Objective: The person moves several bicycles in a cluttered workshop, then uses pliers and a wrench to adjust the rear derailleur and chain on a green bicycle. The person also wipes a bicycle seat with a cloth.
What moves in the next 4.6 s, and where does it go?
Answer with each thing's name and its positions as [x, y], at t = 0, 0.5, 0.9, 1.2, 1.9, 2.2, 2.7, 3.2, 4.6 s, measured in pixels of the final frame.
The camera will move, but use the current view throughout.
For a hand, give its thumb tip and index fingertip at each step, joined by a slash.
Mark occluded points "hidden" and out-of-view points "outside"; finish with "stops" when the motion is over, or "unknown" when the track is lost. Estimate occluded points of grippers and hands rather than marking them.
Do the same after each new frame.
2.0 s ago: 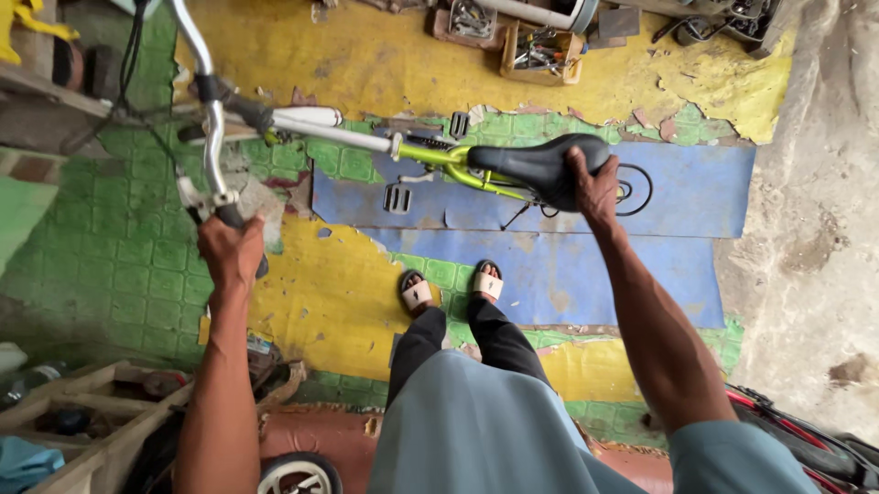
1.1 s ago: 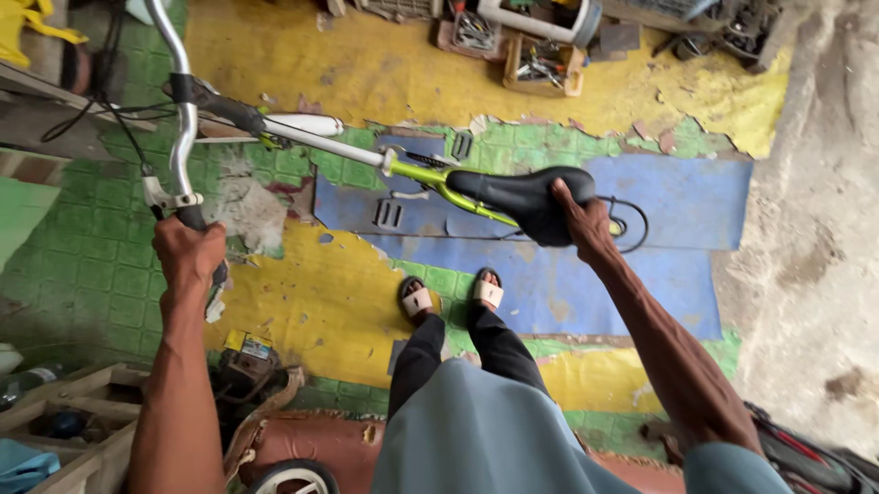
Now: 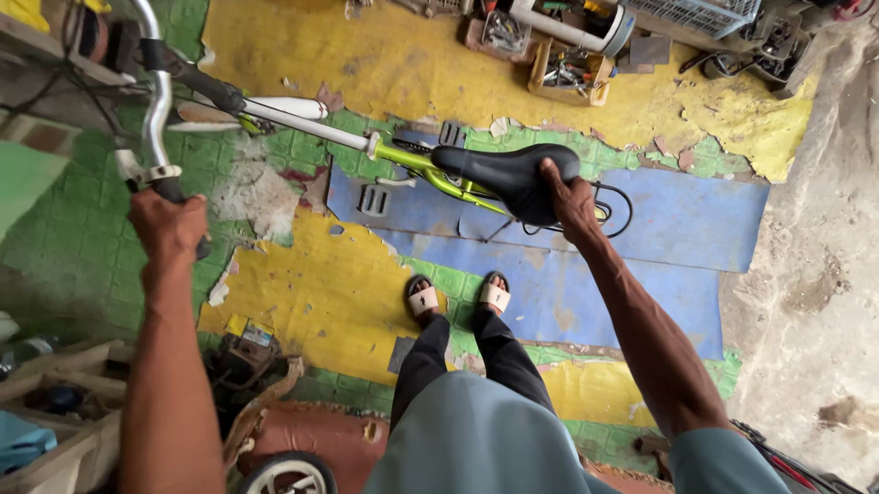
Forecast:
lime green folding bicycle: [391, 154] [384, 176] [386, 173] [376, 177] stops
left hand: [198, 189]/[181, 198] [194, 250]/[174, 259] [212, 248]/[147, 248] [248, 304]/[168, 324] [372, 486]/outside outside outside outside outside
right hand: [541, 153]/[538, 179] [518, 214]/[523, 221] [538, 213]/[537, 236] [559, 201]/[566, 198] [384, 367]/[374, 353] [366, 458]/[352, 449] outside outside outside

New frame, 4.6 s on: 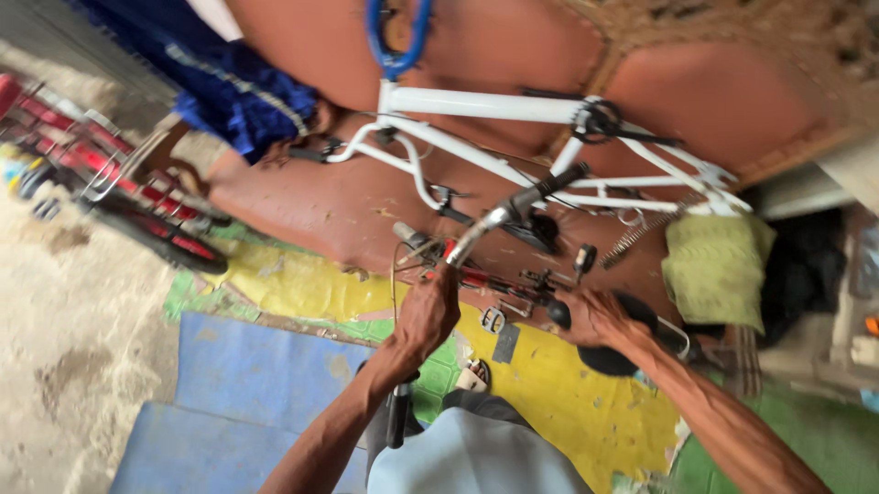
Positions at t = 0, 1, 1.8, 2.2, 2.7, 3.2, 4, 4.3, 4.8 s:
small red child's bicycle with black seat: [501, 285] [358, 313] [231, 304] [191, 309] [152, 309] [130, 313] [112, 284] [115, 272] [128, 264]
left hand: [451, 277]/[452, 278] [158, 357]/[139, 337] outside outside outside outside outside outside outside
right hand: [557, 328]/[557, 294] [330, 351]/[333, 317] [169, 339]/[168, 298] [113, 336]/[121, 300] [46, 339]/[66, 308] outside/[23, 302] outside/[16, 269] outside/[17, 257] [5, 261]/[34, 243]

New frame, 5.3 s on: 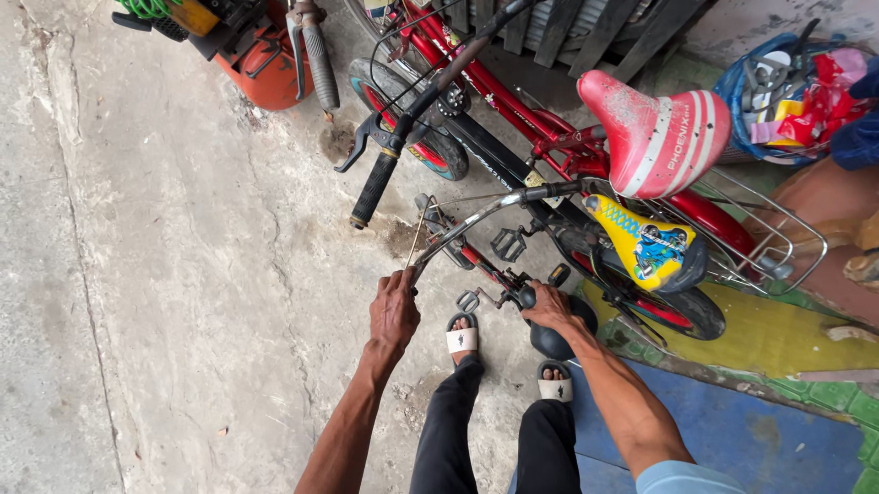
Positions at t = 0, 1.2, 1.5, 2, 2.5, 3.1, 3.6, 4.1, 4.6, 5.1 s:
small red child's bicycle with black seat: [494, 274] [529, 276] [528, 280] [549, 287] [549, 287] hidden hidden hidden hidden hidden
left hand: [406, 298]/[412, 269] [457, 276]/[460, 246] [461, 276]/[460, 245] [542, 308]/[547, 261] outside/[845, 458] outside outside outside outside outside
right hand: [518, 313]/[530, 275] [542, 291]/[565, 254] [569, 315]/[595, 282] [654, 394]/[694, 376] outside outside outside outside outside outside

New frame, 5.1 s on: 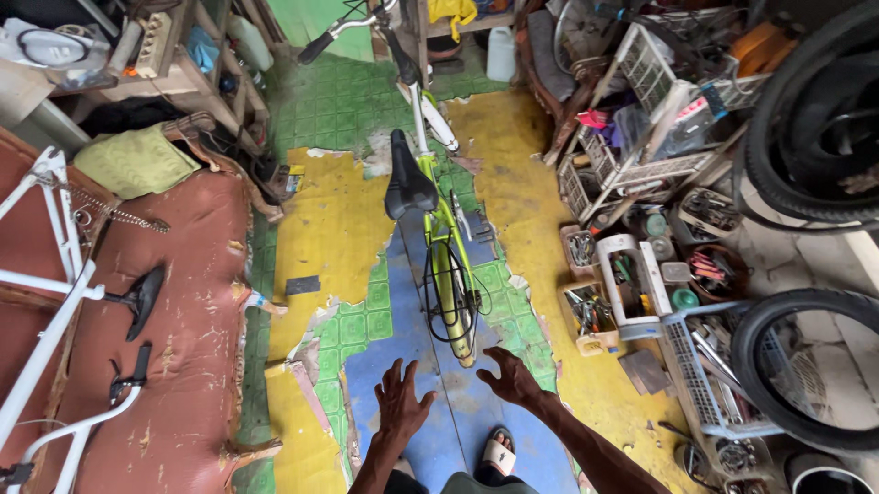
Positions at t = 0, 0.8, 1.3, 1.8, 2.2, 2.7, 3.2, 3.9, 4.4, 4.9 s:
left hand: [434, 395]/[413, 361] [331, 322]/[318, 296] [306, 266]/[295, 247] [298, 205]/[287, 188] [299, 152]/[292, 134] [257, 91]/[253, 76] [279, 38]/[277, 23] outside outside outside
right hand: [472, 370]/[481, 345] [353, 294]/[361, 273] [317, 234]/[324, 213] [303, 168]/[309, 150] [294, 119]/[302, 101] [252, 52]/[262, 37] outside outside outside outside

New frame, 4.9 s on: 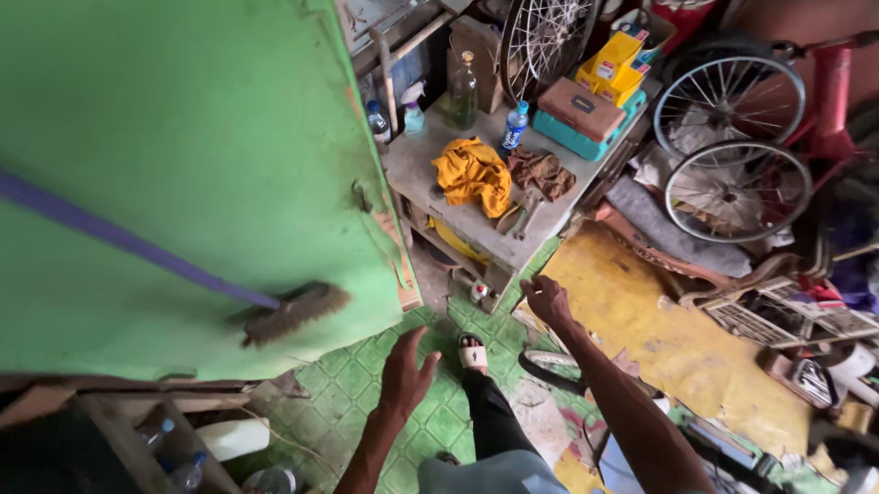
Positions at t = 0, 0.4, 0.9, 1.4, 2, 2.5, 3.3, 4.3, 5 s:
orange cloth: [474, 174] [474, 174] [463, 180] [451, 209] [473, 192] [457, 252] [453, 288] hidden hidden
left hand: [436, 353]/[422, 327] [448, 273]/[436, 249] [452, 240]/[440, 224] [452, 195]/[454, 198] [455, 185]/[470, 187] [456, 241]/[464, 248] [432, 323]/[420, 323] unknown
right hand: [518, 280]/[528, 276] [485, 202]/[502, 168] [473, 197]/[464, 163] [452, 213]/[445, 223] [471, 194]/[481, 179] [463, 251]/[470, 243] [450, 290]/[453, 290] [445, 241]/[454, 234] [535, 231]/[546, 228]

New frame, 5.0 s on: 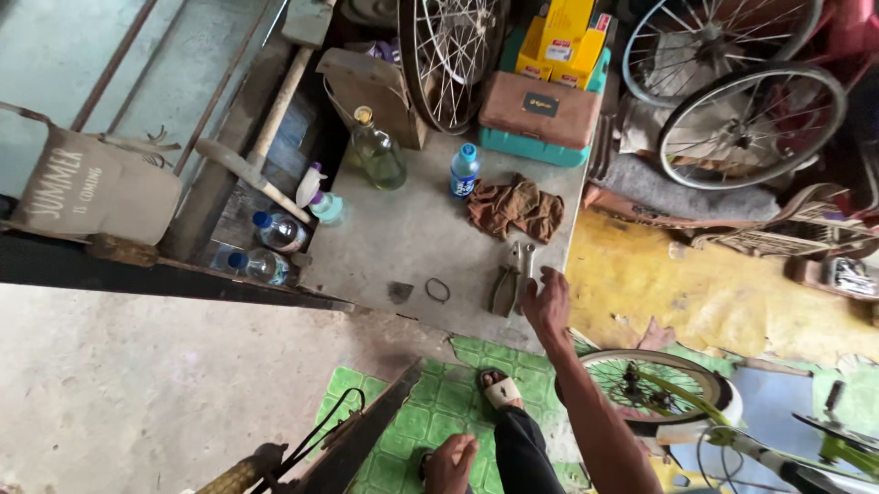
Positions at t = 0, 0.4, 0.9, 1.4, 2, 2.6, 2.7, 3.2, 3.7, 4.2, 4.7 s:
pliers and wrenches: [514, 279] [513, 277] [507, 277] [505, 285] [483, 395] outside outside outside outside outside outside
left hand: [477, 438]/[472, 435] [482, 411]/[476, 403] [480, 402]/[473, 395] [489, 394]/[483, 389] [495, 377]/[504, 386] outside outside outside outside outside outside
right hand: [529, 284]/[541, 273] [527, 276]/[537, 268] [493, 274]/[517, 281] [492, 277]/[502, 301] [484, 432]/[494, 399] outside outside outside outside outside outside

